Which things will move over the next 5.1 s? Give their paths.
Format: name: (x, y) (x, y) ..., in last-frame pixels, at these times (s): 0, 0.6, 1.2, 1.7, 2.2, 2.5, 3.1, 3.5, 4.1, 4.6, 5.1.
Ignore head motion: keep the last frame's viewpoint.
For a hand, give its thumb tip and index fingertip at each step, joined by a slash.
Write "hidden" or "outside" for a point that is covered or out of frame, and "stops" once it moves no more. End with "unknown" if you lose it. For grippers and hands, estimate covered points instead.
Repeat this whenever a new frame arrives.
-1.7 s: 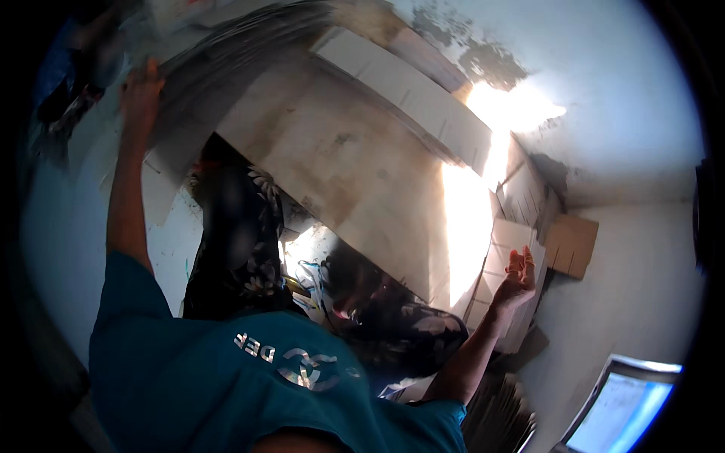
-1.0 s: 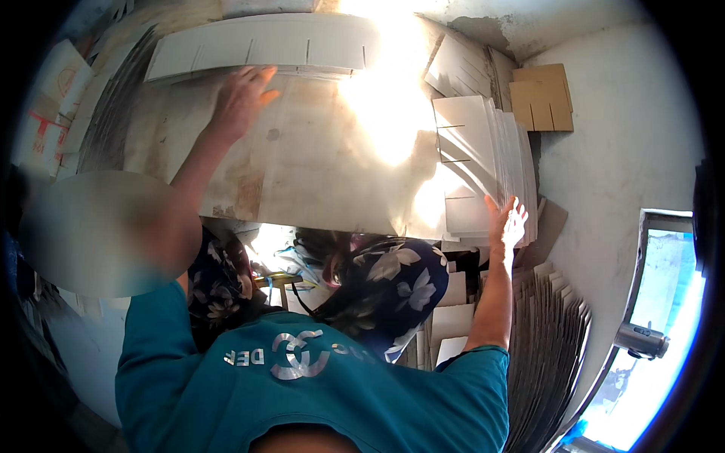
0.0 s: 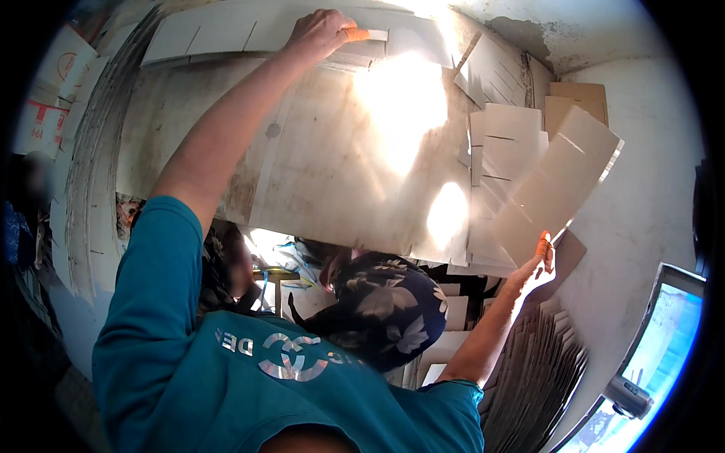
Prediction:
short slotted cardboard strip: (557, 187) (508, 119) (508, 118) (478, 122) (473, 122) (481, 106) (479, 88) (484, 90) (500, 98) (492, 107) (492, 105)
long slotted cardboard strip: (278, 29) (294, 67) (294, 119) (279, 106) (273, 125) (285, 157) (295, 162) (295, 162) (302, 179) (309, 199) (308, 198)
long slotted cardboard strip: hidden (288, 38) (288, 38) (288, 38) (288, 38) (288, 38) (280, 29) (280, 68) (296, 125) (310, 136) (311, 137)
left hand: (357, 31)/(346, 32) (363, 100)/(383, 88) (382, 131)/(385, 130) (373, 148)/(372, 150) (366, 156)/(368, 156) (375, 188)/(377, 182) (347, 50)/(364, 36) (360, 70)/(380, 53) (388, 167)/(391, 159) (344, 43)/(341, 20) (338, 33)/(347, 25)
right hand: (548, 236)/(538, 243) (448, 188)/(448, 187) (432, 180)/(433, 174) (446, 158)/(453, 155) (449, 161)/(448, 161) (447, 153)/(447, 149) (437, 147)/(439, 144) (435, 152)/(437, 141) (478, 155)/(480, 147) (478, 168)/(479, 159) (476, 172)/(478, 158)

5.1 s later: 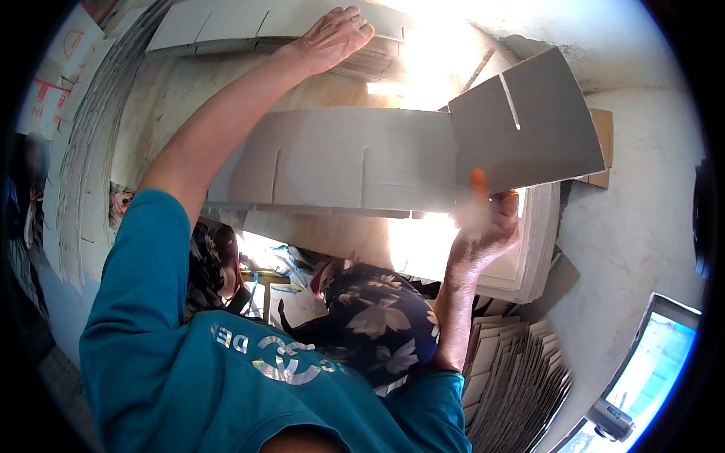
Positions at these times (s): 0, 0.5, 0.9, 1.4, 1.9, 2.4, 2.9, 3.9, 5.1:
short slotted cardboard strip: (506, 133) (497, 104) (495, 96) (492, 108) (411, 163) (424, 195) stops
long slotted cardboard strip: (308, 212) (310, 212) (299, 224) (271, 256) (280, 204) (286, 217) (286, 217) (283, 217) (288, 203)
long slotted cardboard strip: (319, 156) (316, 157) (305, 165) (286, 205) (301, 169) (255, 168) stops
long slotted cardboard strip: (289, 20) (299, 11) (282, 32) (249, 78) (242, 128) (256, 128) (256, 128) (256, 128) (237, 99)
short slotted cardboard strip: (502, 260) (502, 260) (502, 260) (502, 260) (502, 260) (502, 260) (517, 240) (324, 349) (337, 214)
left hand: (352, 38)/(361, 30) (392, 40)/(422, 23) (387, 47)/(419, 27) (396, 103)/(430, 80) (369, 118)/(358, 102) (370, 152)/(389, 92) (362, 219)/(382, 163) (307, 222)/(308, 212) (291, 93)/(288, 93)
right hand: (480, 196)/(484, 182) (475, 178)/(468, 166) (464, 168)/(469, 173) (477, 167)/(485, 171) (427, 146)/(427, 145) (509, 230)/(540, 227) (516, 241)/(530, 246) (442, 255)/(476, 206) (427, 244)/(453, 197)

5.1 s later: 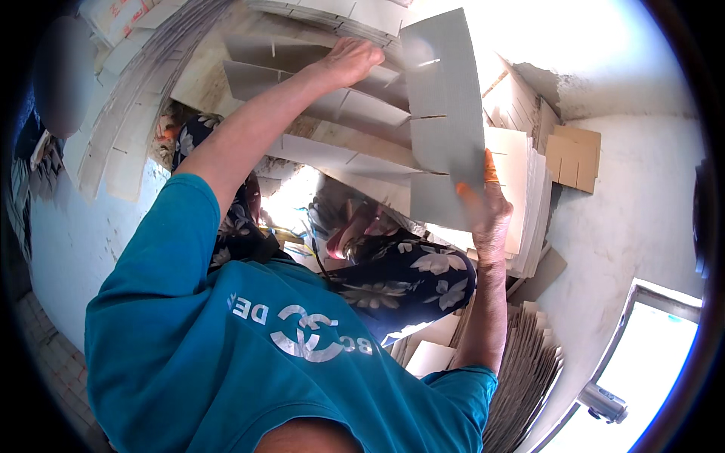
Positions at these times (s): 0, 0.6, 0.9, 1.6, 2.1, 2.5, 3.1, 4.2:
long slotted cardboard strip: (340, 161) (340, 161) (340, 161) (340, 161) (340, 161) (340, 147) stops
long slotted cardboard strip: (317, 57) (314, 53) (316, 49) (271, 32) stops
short slotted cardboard strip: (444, 119) (422, 121) (421, 121) (420, 133) stops
short slotted cardboard strip: (509, 181) (509, 181) (509, 181) (509, 181) (550, 189) (431, 113) (383, 103) (360, 105)
left hand: (366, 63)/(364, 62) (367, 59)/(362, 55) (368, 58)/(367, 54) (343, 82)/(353, 51) (310, 104)/(319, 76) (324, 144)/(330, 130) (332, 137)/(333, 132) (335, 135)/(339, 131)
right hand: (465, 187)/(489, 151) (439, 173)/(457, 136) (437, 165)/(455, 122) (504, 216)/(535, 212) (542, 222)/(551, 222) (466, 163)/(476, 145) (422, 144)/(426, 110) (388, 143)/(386, 105)

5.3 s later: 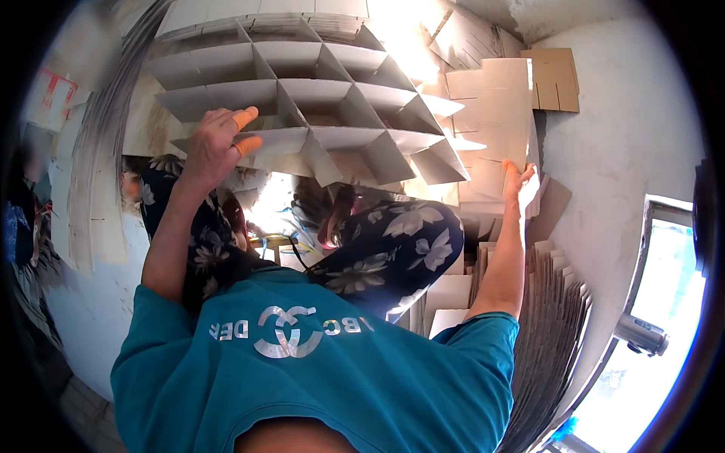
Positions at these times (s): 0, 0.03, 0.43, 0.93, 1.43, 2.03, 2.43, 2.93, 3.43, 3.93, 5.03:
short slotted cardboard strip: (421, 111) (421, 111) (421, 111) (421, 111) (421, 111) (421, 111) (421, 111) (421, 111) (421, 111) (421, 111) (360, 107)
long slotted cardboard strip: (312, 138) (312, 138) (312, 138) (271, 134) (267, 134) (264, 133) (256, 133) (344, 129) (314, 127) (304, 126) (250, 74)
long slotted cardboard strip: (297, 93) (297, 93) (297, 93) (297, 93) (297, 93) (297, 93) (297, 93) (297, 93) (297, 93) (297, 93) (258, 70)
long slotted cardboard strip: (289, 58) (289, 58) (289, 58) (289, 58) (289, 58) (289, 58) (289, 58) (289, 58) (289, 58) (256, 48) (250, 68)
short slotted cardboard strip: (358, 104) (358, 104) (358, 104) (358, 104) (358, 104) (358, 104) (358, 104) (358, 104) (358, 104) (358, 104) (282, 80)
short slotted cardboard strip: (285, 104) (285, 104) (285, 104) (285, 104) (285, 104) (285, 104) (285, 104) (285, 104) (285, 104) (285, 104) (213, 70)
short slotted cardboard strip: (505, 122) (514, 122) (371, 51) (162, 110) (157, 111) (149, 120) (145, 125) (152, 120) (160, 114) (157, 111) (110, 95)
left hand: (252, 142)/(254, 109) (250, 141)/(252, 108) (219, 143)/(214, 114) (222, 140)/(220, 129) (223, 136)/(223, 126) (228, 133)/(228, 121) (229, 129)/(232, 119) (228, 129)/(234, 115) (228, 133)/(228, 119) (179, 71)/(188, 53) (215, 82)/(218, 76)
right hand: (507, 161)/(522, 165) (511, 158)/(524, 165) (450, 84)/(460, 44) (279, 98)/(274, 43) (273, 95)/(259, 41) (267, 103)/(250, 62) (255, 107)/(236, 82) (254, 118)/(244, 91) (260, 134)/(246, 87) (261, 137)/(245, 91) (335, 95)/(334, 59)

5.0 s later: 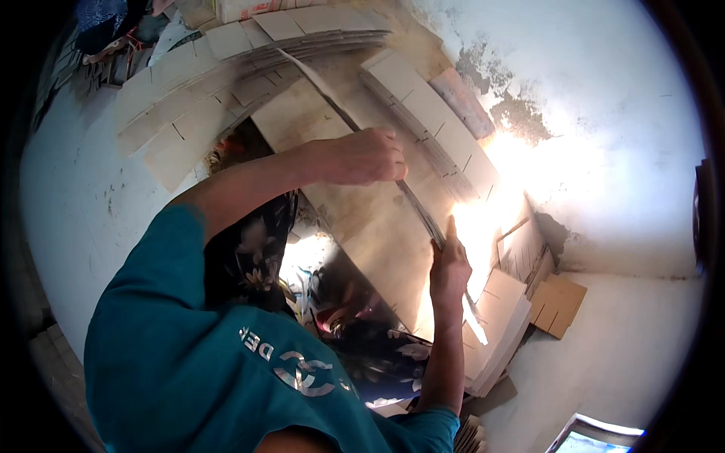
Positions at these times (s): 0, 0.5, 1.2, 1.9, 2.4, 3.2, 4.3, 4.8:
long slotted cardboard strip: (397, 181) (258, 51) hidden hidden hidden hidden hidden hidden
long slotted cardboard strip: (397, 177) (258, 51) hidden hidden hidden hidden hidden hidden
long slotted cardboard strip: (397, 173) (258, 51) hidden hidden hidden hidden hidden hidden
short slotted cardboard strip: (493, 317) (493, 317) (493, 317) (544, 337) (528, 292) (520, 274) (520, 254) (522, 256)
long slotted cardboard strip: (436, 113) (436, 113) (436, 113) (426, 117) (439, 158) (414, 212) (403, 242) (402, 243)
long slotted cardboard strip: hidden hidden hidden hidden (463, 140) (463, 140) (440, 135) (451, 159)
left hand: (383, 173)/(389, 172) (210, 55)/(217, 32) (442, 178)/(454, 166) (457, 162)/(457, 156) (461, 201)/(475, 201) (435, 265)/(446, 261) (448, 164)/(451, 162) (465, 192)/(485, 196)
right hand: (433, 246)/(454, 225) (492, 327)/(506, 320) (470, 355)/(486, 359) (507, 373)/(504, 371) (499, 313)/(503, 312) (485, 284)/(483, 286) (478, 272)/(477, 271) (476, 275)/(476, 270)

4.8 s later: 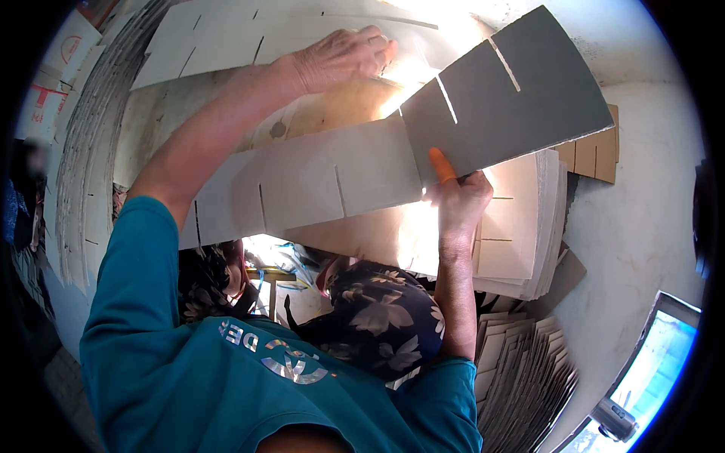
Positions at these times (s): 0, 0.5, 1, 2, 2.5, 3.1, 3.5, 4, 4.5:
short slotted cardboard strip: (504, 100) (510, 103) (514, 116) (509, 110) (508, 109) (495, 91) (497, 94) (418, 149) (430, 193)
long slotted cardboard strip: (300, 183) (302, 186) (303, 192) (304, 210) (303, 214) (302, 220) (286, 255) (287, 196) (307, 201)
long slotted cardboard strip: (289, 40) (298, 76) (305, 133) (318, 149) (318, 151) (306, 164) (297, 216) (323, 176) (338, 173)
long slotted cardboard strip: hidden (277, 18) (277, 18) (281, 29) (282, 24) (273, 25) (233, 96) (232, 125) (251, 126)
left hand: (362, 60)/(392, 46) (383, 104)/(406, 89) (405, 195)/(429, 174) (330, 55)/(336, 44) (351, 39)/(366, 22) (391, 26)/(415, 4) (435, 108)/(449, 96) (373, 148)/(371, 78) (336, 174)/(337, 108)
right hand: (443, 163)/(440, 155) (440, 170)/(438, 156) (488, 164)/(494, 155) (486, 176)/(490, 155) (475, 176)/(484, 159) (459, 159)/(467, 171) (473, 158)/(481, 167) (434, 144)/(436, 143) (503, 237)/(534, 229)

